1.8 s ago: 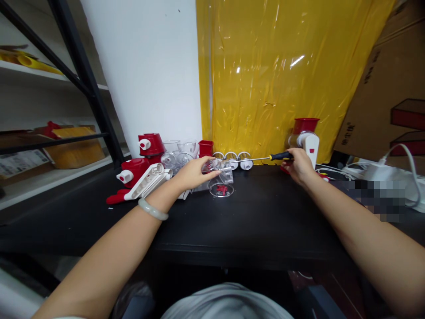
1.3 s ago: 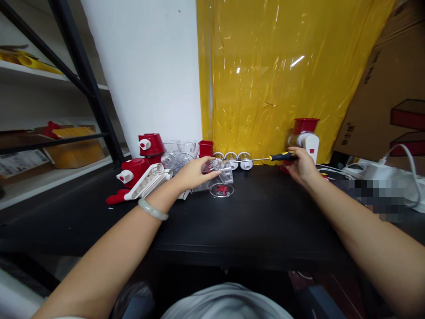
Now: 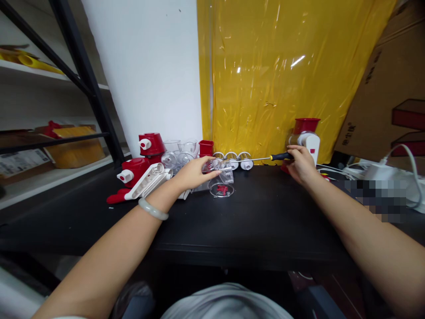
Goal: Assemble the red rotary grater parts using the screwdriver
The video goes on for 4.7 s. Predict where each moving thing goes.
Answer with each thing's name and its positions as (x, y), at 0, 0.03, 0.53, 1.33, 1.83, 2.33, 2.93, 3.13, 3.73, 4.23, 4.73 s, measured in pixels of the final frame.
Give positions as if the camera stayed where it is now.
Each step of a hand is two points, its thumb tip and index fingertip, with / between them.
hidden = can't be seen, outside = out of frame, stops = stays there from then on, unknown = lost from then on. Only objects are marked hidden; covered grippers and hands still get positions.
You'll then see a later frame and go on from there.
right hand: (286, 148)/(291, 148) (286, 149)/(291, 147) (291, 152)/(293, 146) (303, 140)/(289, 151) (288, 150)/(288, 153) (288, 150)/(292, 149) (295, 145)/(289, 151) (287, 148)/(288, 154) (287, 148)/(287, 155) (285, 154)/(284, 154) (287, 148)/(285, 152)

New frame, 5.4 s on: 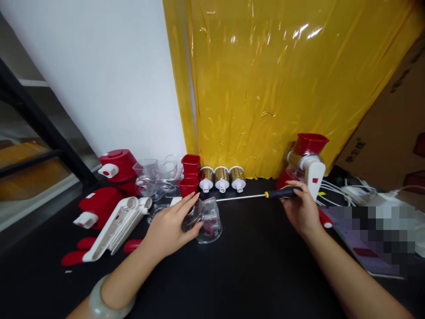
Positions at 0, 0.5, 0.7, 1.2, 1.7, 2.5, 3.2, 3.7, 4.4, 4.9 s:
left hand: (199, 221)/(199, 195) (200, 222)/(199, 196) (200, 222)/(199, 195) (201, 224)/(200, 196) (202, 225)/(201, 197) (203, 227)/(204, 202) (201, 234)/(195, 202) (203, 232)/(197, 198) (203, 233)/(199, 198) unknown
right hand: (292, 187)/(289, 184) (288, 183)/(287, 186) (292, 188)/(290, 184) (288, 186)/(289, 186) (290, 184)/(290, 186) (289, 189)/(294, 191) stops

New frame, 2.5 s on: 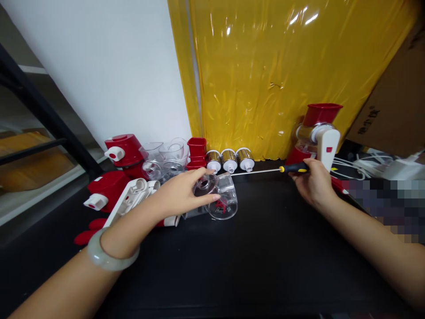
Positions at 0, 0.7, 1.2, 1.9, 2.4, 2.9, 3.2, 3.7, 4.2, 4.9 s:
left hand: (217, 197)/(215, 175) (214, 207)/(205, 178) (216, 205)/(207, 174) (216, 206)/(208, 174) unknown
right hand: (302, 159)/(308, 161) (304, 162)/(304, 161) (311, 159)/(307, 162) (312, 162)/(306, 161) unknown

